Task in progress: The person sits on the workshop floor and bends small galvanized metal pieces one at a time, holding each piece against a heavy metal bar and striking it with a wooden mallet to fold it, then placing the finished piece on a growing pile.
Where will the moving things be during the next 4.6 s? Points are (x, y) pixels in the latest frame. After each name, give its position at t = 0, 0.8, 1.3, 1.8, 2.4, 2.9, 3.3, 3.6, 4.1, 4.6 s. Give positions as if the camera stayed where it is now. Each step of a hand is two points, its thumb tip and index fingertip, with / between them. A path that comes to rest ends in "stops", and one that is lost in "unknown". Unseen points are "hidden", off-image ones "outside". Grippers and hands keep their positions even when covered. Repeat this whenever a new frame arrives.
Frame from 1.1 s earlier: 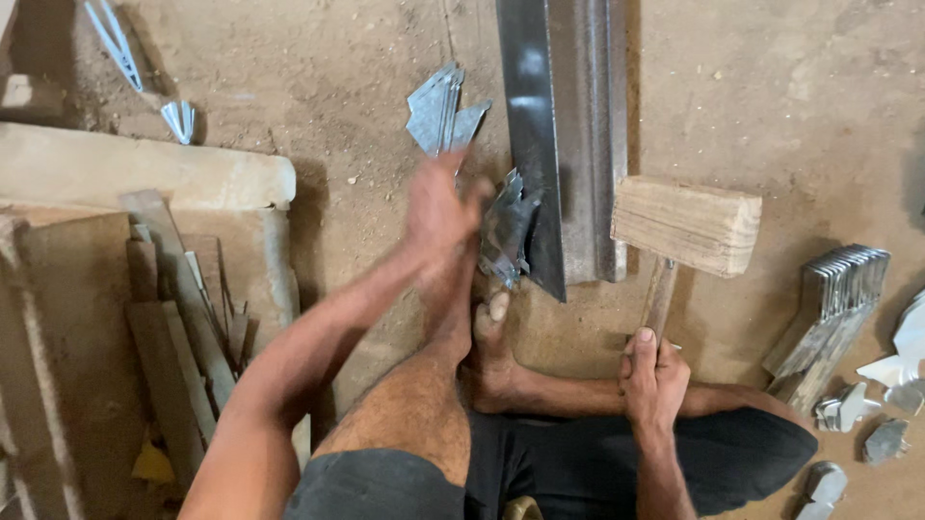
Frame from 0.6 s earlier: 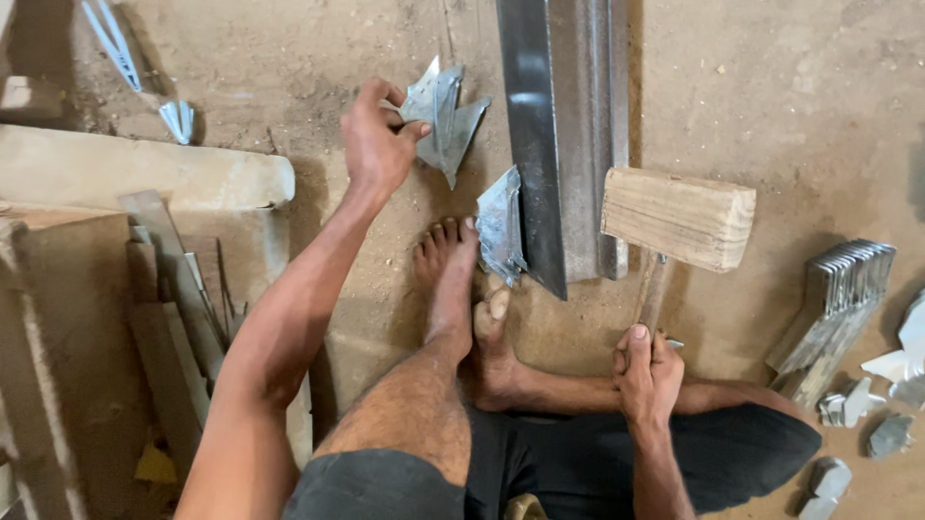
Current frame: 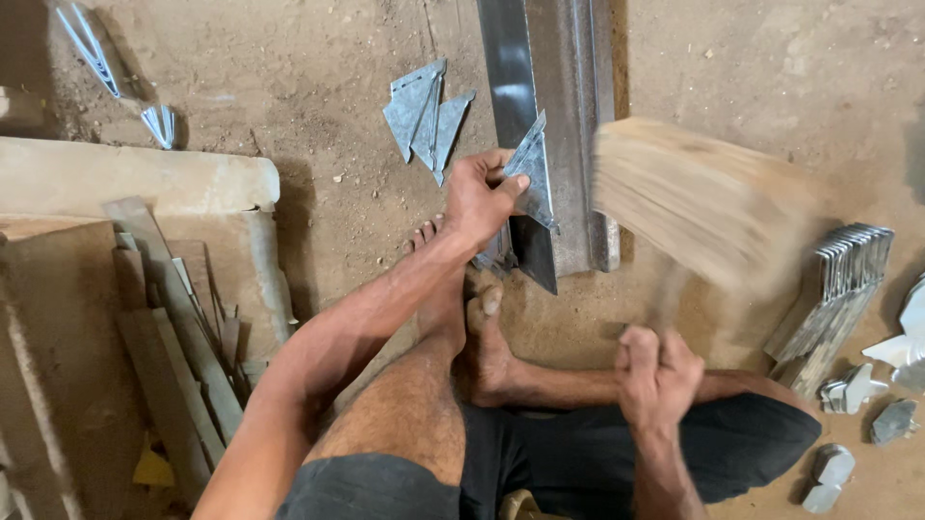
wooden mallet: (701, 209) (772, 267) (648, 182) (707, 192) (665, 210) (656, 215) (650, 216) (653, 215) (655, 219) (632, 198)
triangular galvanized metal piece: (529, 173) (535, 173) (537, 171) (529, 179) (478, 220) stops
triangular galvanized metal piece: (409, 113) (409, 113) (409, 113) (409, 113) (407, 97) (412, 107) (404, 99) (398, 88) (404, 96) (525, 169)
left hand: (525, 181)/(530, 161) (528, 178)/(529, 155) (528, 178)/(528, 157) (529, 187)/(530, 169) (414, 133)/(382, 80) (400, 121)/(385, 97) (391, 123)/(380, 76) (393, 124)/(384, 76) (395, 114)/(384, 78) (519, 178)/(524, 162)
right hand: (643, 329)/(623, 346) (638, 315)/(632, 322) (630, 310)/(624, 325) (650, 307)/(634, 332) (631, 318)/(614, 343) (625, 319)/(608, 341) (622, 318)/(605, 339) (622, 319)/(605, 339) (623, 321)/(607, 342) (616, 308)/(605, 334)

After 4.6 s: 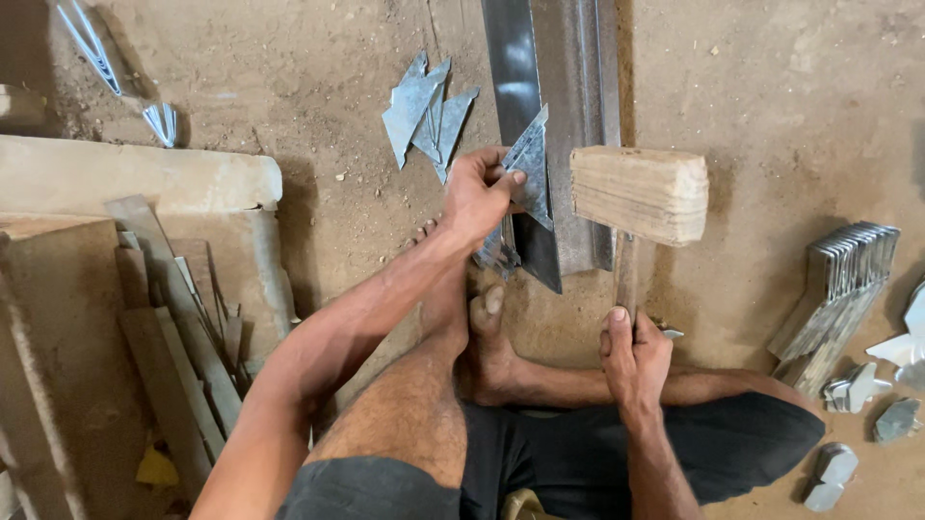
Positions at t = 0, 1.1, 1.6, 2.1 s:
wooden mallet: (637, 196) (759, 308) (718, 192) (620, 172)
right hand: (620, 308)/(609, 334) (639, 324)/(633, 338) (645, 308)/(627, 328) (629, 296)/(630, 328)

